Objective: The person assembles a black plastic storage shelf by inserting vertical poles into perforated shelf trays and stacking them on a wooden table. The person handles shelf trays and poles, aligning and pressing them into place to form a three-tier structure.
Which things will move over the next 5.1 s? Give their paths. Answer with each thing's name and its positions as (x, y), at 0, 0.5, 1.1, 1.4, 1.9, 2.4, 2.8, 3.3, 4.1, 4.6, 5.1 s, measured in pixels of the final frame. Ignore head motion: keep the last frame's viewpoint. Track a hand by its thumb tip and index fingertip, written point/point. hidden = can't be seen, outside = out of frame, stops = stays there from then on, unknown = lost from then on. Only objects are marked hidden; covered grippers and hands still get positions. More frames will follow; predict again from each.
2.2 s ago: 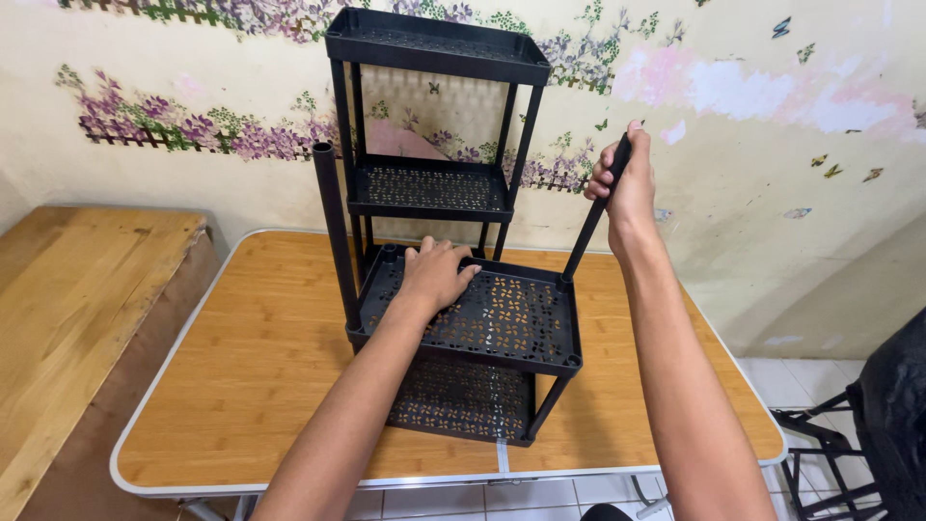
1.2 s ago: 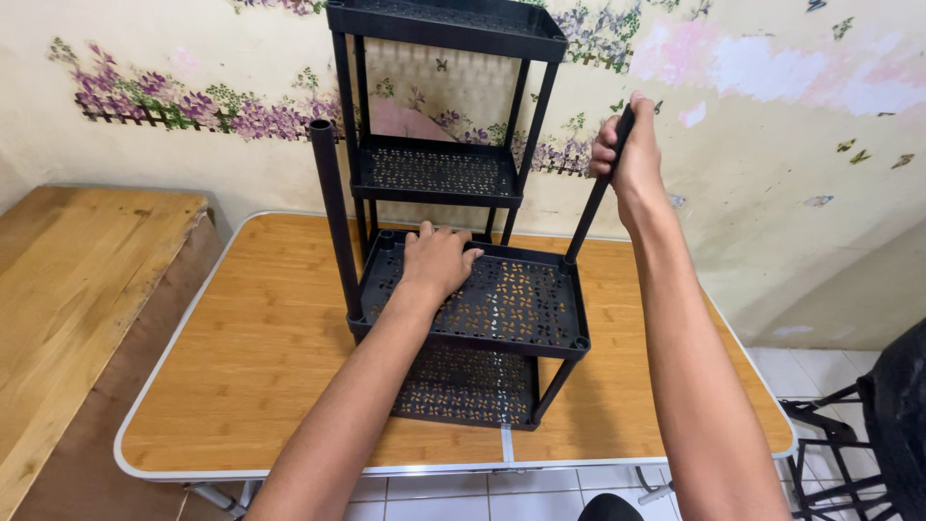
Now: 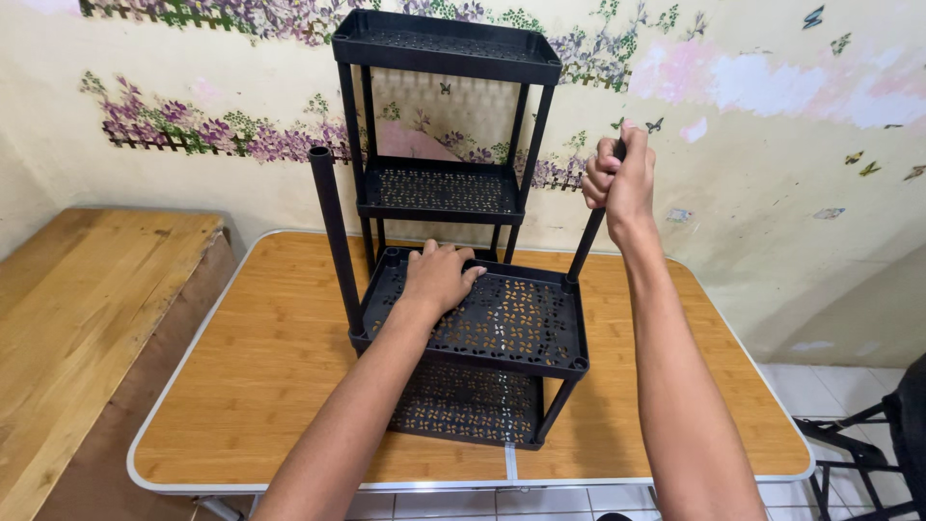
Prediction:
black plastic pole: (598, 210) (598, 209) (592, 213) (600, 210) (599, 209) (598, 210) (595, 210) (599, 204) (590, 187) stops
left hand: (482, 272)/(470, 259) (482, 272)/(472, 259) (481, 272)/(473, 257) (483, 273)/(476, 258) (480, 272)/(473, 257) (479, 272)/(472, 256) (477, 273)/(470, 258) (478, 271)/(470, 257) (491, 252)/(492, 231) (633, 382)/(646, 355) (575, 400)/(568, 359)
right hand: (631, 122)/(622, 169) (632, 121)/(614, 164) (636, 119)/(609, 168) (644, 119)/(630, 166) (645, 124)/(614, 172) (645, 127)/(616, 183) (641, 119)/(619, 178) (651, 128)/(609, 179) (646, 300)/(618, 302) (586, 361)/(587, 332) (594, 390)/(584, 359)

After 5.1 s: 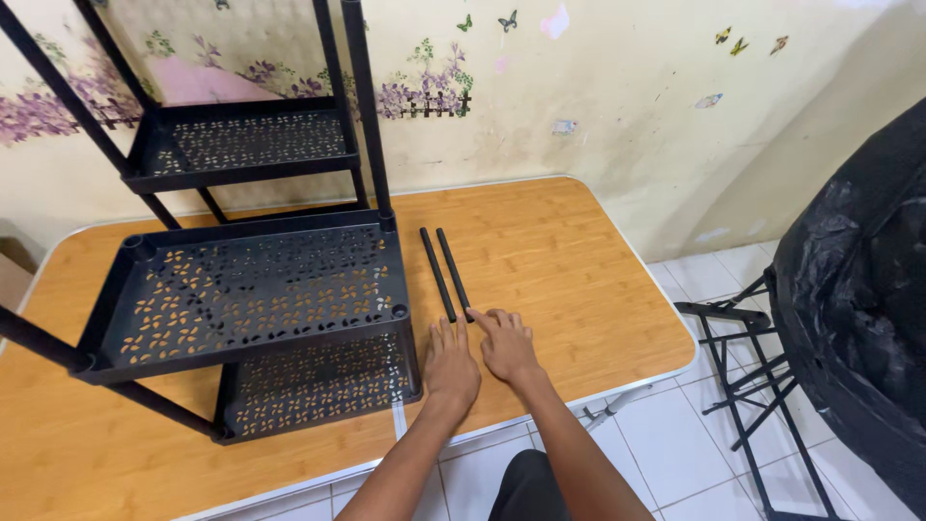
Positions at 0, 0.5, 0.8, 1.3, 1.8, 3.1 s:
black two-tier shelf unit: (268, 321) (268, 321) (268, 321) (268, 321) (268, 321) (425, 301)
black plastic pole: (454, 274) (462, 277) (502, 290) (540, 190) (259, 77) outside
left hand: (469, 357)/(456, 315) (469, 355)/(457, 319) (469, 355)/(457, 316) (532, 328)/(512, 266) (249, 166)/(261, 125) outside/(1, 70)
right hand: (487, 343)/(473, 311) (480, 323)/(481, 319) (509, 327)/(517, 316) (539, 280)/(533, 254) (360, 251)/(360, 205) (529, 231)/(519, 208)

